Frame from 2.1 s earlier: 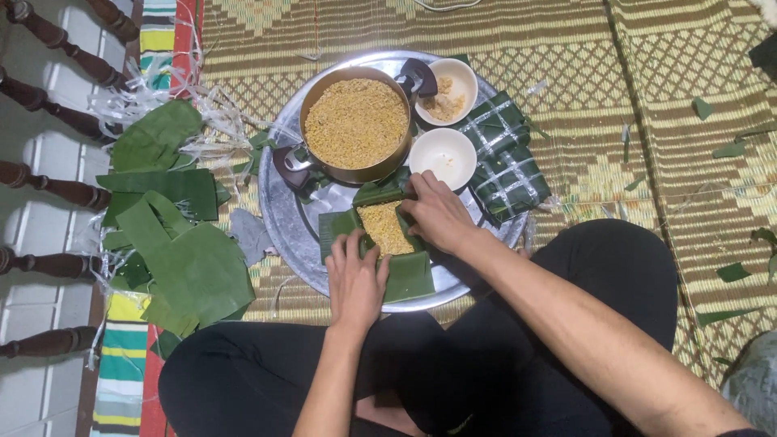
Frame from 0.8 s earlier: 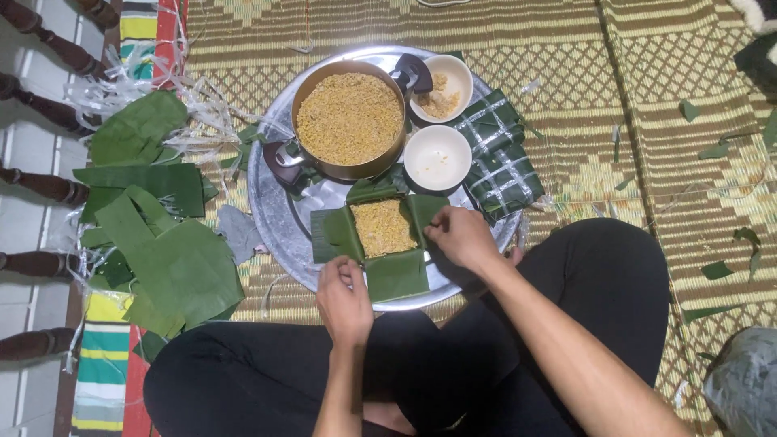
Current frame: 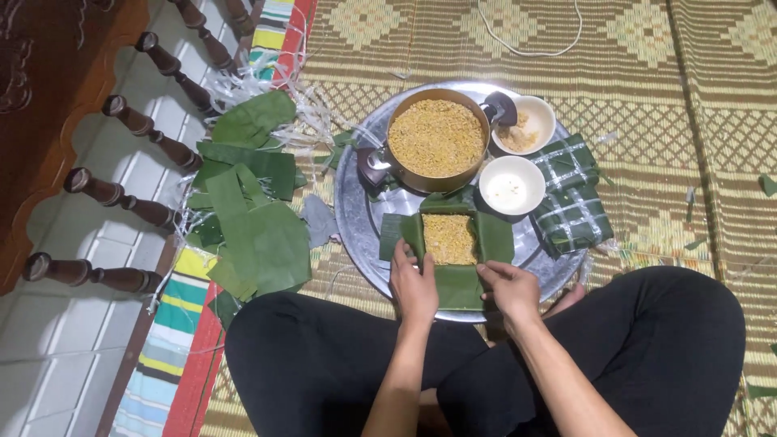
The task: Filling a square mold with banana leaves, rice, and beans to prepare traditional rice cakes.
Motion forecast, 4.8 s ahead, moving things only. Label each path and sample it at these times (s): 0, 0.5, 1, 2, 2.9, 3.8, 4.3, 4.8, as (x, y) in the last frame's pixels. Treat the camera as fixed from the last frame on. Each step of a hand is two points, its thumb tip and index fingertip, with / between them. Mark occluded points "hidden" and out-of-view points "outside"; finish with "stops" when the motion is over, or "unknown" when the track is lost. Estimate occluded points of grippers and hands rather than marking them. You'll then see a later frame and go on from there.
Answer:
empty white bowl: (511, 186) (511, 186) (511, 186) (679, 219) (681, 208) stops
broad banana leaf piece: (270, 249) (270, 249) (270, 249) (270, 249) (270, 249) (276, 250) (301, 225) (484, 203)
left hand: (430, 258)/(402, 241) (425, 263)/(418, 250) (422, 263)/(410, 246) (423, 276)/(414, 256) (427, 266)/(421, 251) (300, 248)/(265, 243) (308, 207)/(280, 211) (463, 247)/(457, 227)
right hand: (481, 267)/(491, 265) (479, 273)/(487, 271) (532, 208)/(534, 218) (700, 239)/(711, 254) (453, 220)/(461, 205) (496, 198)/(499, 169) (498, 192)/(501, 169) (493, 206)/(489, 189)

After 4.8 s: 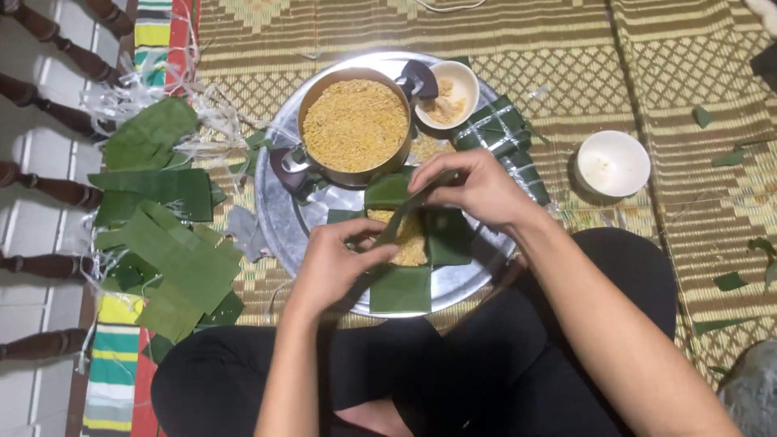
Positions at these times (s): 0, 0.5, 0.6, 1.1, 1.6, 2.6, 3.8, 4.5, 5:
broad banana leaf piece: (407, 209) (394, 226) (393, 226) (400, 242) (402, 244) (476, 202) (467, 232) (466, 236) (493, 222)
left hand: (396, 256)/(388, 233) (388, 282)/(394, 264) (387, 270)/(385, 256) (379, 252)/(357, 233) (382, 253)/(360, 220) (503, 227)/(469, 187) (436, 247)/(430, 245) (418, 237)/(411, 223) (433, 244)/(422, 231)
right hand: (424, 203)/(415, 186) (434, 209)/(445, 205) (422, 224)/(445, 200) (442, 239)/(454, 249) (439, 242)/(451, 249) (474, 233)/(472, 232) (454, 256)/(461, 256) (438, 254)/(454, 261) (463, 236)/(501, 235)

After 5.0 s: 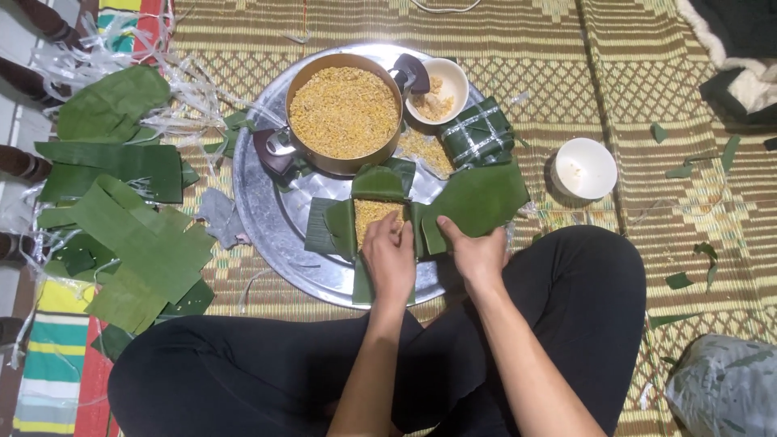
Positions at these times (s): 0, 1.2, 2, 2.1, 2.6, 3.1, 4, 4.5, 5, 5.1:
broad banana leaf piece: (475, 204) (441, 195) (413, 213) (413, 212) (427, 205) (413, 205) (370, 219) (365, 220) stops
left hand: (410, 227)/(398, 214) (407, 212)/(406, 214) (406, 207)/(403, 213) (405, 206)/(404, 214) (404, 214)/(402, 214) (442, 207)/(397, 206) (344, 227)/(329, 215) (362, 243)/(342, 227) (373, 250)/(347, 229) (368, 249)/(346, 229)
right hand: (439, 219)/(472, 220) (425, 220)/(434, 213) (422, 239)/(426, 224) (423, 240)/(425, 225) (414, 238)/(430, 240) (417, 251)/(418, 218) (362, 192)/(362, 186) (350, 194)/(349, 189) stops

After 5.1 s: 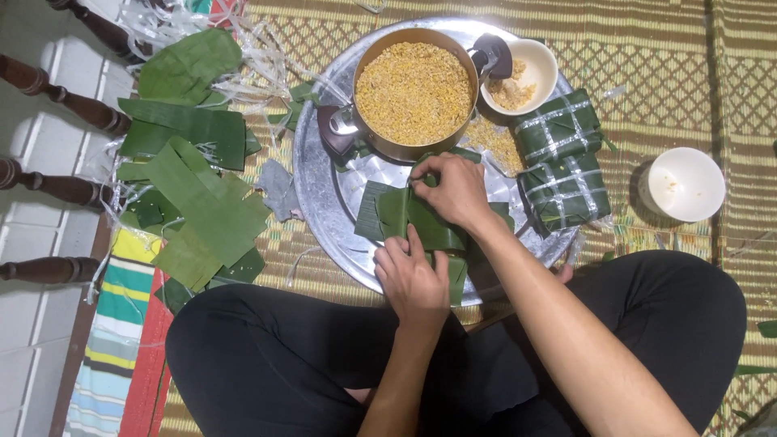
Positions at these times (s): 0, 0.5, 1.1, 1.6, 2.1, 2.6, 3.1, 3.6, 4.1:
left hand: (434, 251)/(412, 227) (420, 246)/(415, 231) (415, 246)/(410, 233) (412, 248)/(407, 234) (415, 250)/(410, 235) (418, 251)/(411, 232) (409, 251)/(407, 226) stops

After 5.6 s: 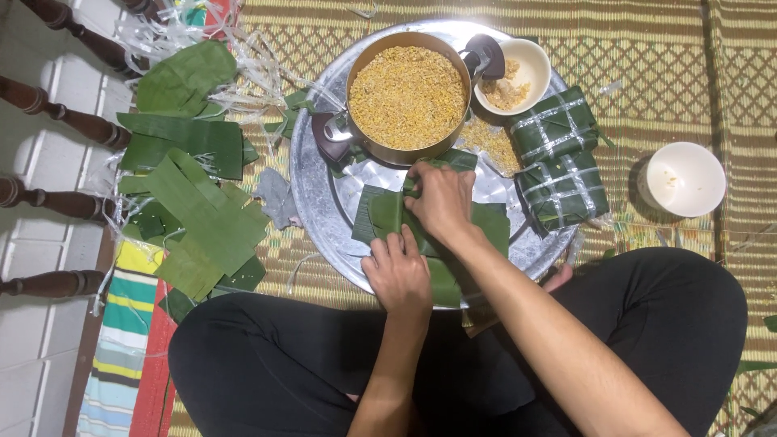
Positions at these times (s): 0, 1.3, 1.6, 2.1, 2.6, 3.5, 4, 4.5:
broad banana leaf piece: (429, 234) (440, 214) (444, 217) (448, 217) stops
left hand: (410, 251)/(406, 227) (452, 269)/(440, 217) (452, 269)/(440, 220) (455, 279)/(445, 221) (455, 281)/(448, 218) (458, 274)/(439, 219) (454, 262)/(423, 193) (443, 254)/(424, 211)
right hand: (406, 206)/(411, 179) (451, 257)/(447, 216) (447, 259)/(448, 218) (456, 264)/(461, 219) (460, 281)/(460, 228) (456, 262)/(458, 220) (473, 234)/(488, 186) (466, 259)/(481, 195)

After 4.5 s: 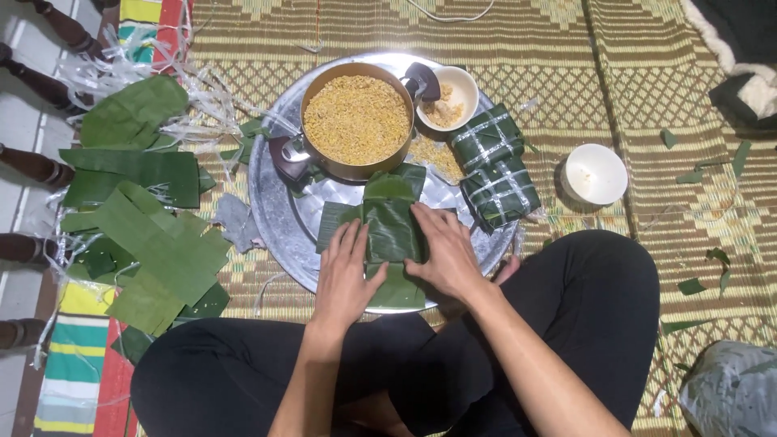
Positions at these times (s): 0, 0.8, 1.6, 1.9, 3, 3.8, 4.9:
left hand: (386, 263)/(365, 226) (404, 264)/(395, 223) (416, 275)/(401, 226) (425, 285)/(403, 230) (411, 263)/(392, 208) (407, 254)/(391, 219) (385, 242)/(383, 224)
right hand: (407, 265)/(414, 208) (409, 264)/(403, 226) (415, 270)/(411, 231) (424, 249)/(418, 218) (414, 243)/(401, 221) (420, 233)/(401, 228) (383, 216)/(391, 203)

